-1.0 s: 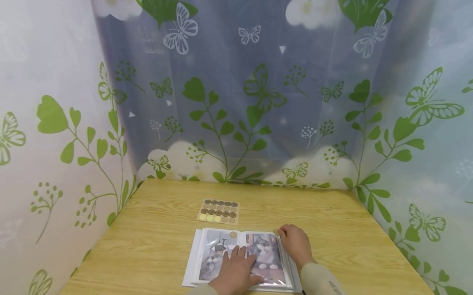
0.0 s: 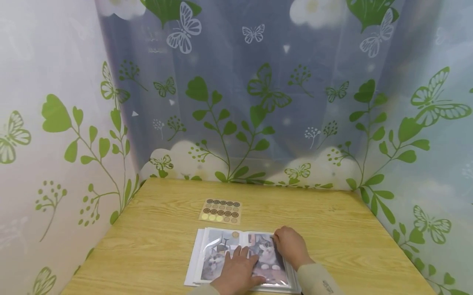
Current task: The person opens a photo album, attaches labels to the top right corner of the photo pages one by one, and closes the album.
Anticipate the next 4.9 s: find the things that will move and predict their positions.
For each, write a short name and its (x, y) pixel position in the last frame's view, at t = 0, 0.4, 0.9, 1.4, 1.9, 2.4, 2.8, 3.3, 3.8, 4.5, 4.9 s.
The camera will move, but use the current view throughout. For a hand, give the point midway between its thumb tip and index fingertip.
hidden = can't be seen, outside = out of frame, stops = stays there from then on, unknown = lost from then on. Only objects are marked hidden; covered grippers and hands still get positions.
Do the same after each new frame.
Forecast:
right hand: (272, 233) (271, 237) (266, 241) (265, 238) (263, 238) (262, 243) (266, 243) (268, 241) (268, 240) (266, 238) (268, 236)

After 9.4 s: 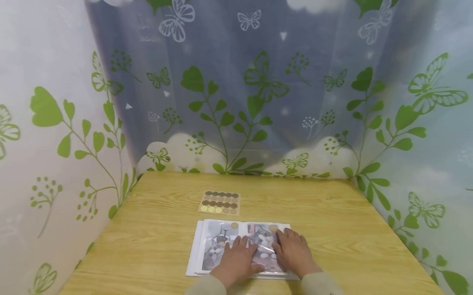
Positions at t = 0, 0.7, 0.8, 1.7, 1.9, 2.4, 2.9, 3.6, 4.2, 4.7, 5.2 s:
left hand: (260, 250) (255, 249) (251, 248) (260, 257) (259, 256) (259, 254) (259, 254) (252, 250) (240, 246) (229, 240) (205, 233)
right hand: (273, 231) (274, 233) (277, 234) (276, 237) (275, 237) (275, 239) (275, 239) (270, 240) stops

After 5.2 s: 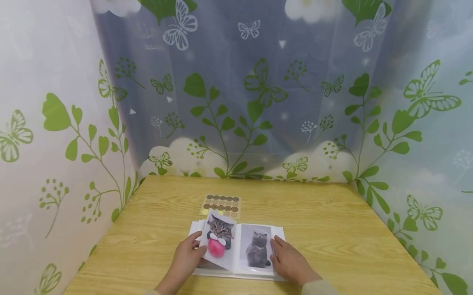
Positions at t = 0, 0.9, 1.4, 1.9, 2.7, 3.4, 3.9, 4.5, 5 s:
left hand: (206, 235) (197, 248) (192, 243) (195, 227) (201, 204) (204, 207) (205, 208) (208, 207) (210, 209)
right hand: (270, 243) (270, 243) (272, 241) (268, 229) (251, 211) (240, 213) stops

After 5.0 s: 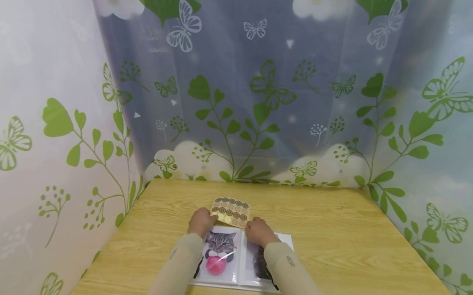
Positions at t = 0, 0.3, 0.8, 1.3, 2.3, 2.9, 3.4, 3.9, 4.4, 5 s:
sheet of round stickers: (231, 211) (233, 212) (237, 207) (240, 203) (248, 213) (253, 214) (253, 219) stops
left hand: (215, 214) (217, 212) (220, 202) (226, 195) (223, 205) (232, 211) (242, 218) (247, 224) stops
right hand: (247, 223) (248, 223) (251, 214) (253, 212) (268, 213) (272, 216) (273, 218) (274, 220) (277, 220) (261, 228)

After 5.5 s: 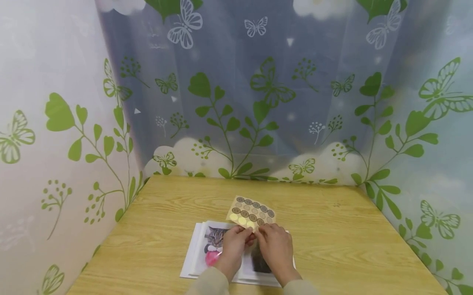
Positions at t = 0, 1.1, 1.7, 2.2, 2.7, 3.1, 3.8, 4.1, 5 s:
sheet of round stickers: (251, 216) (244, 215) (246, 214) (249, 215) (237, 212) (224, 207) (232, 210) stops
round tan sticker: (256, 228) (256, 230) (259, 232) (264, 231) (274, 232) (281, 236) stops
left hand: (252, 224) (254, 227) (254, 227) (253, 226) (240, 218) (229, 209) (230, 214) (233, 216) (253, 251)
right hand: (257, 226) (257, 227) (259, 227) (265, 226) (276, 226) (283, 230) stops

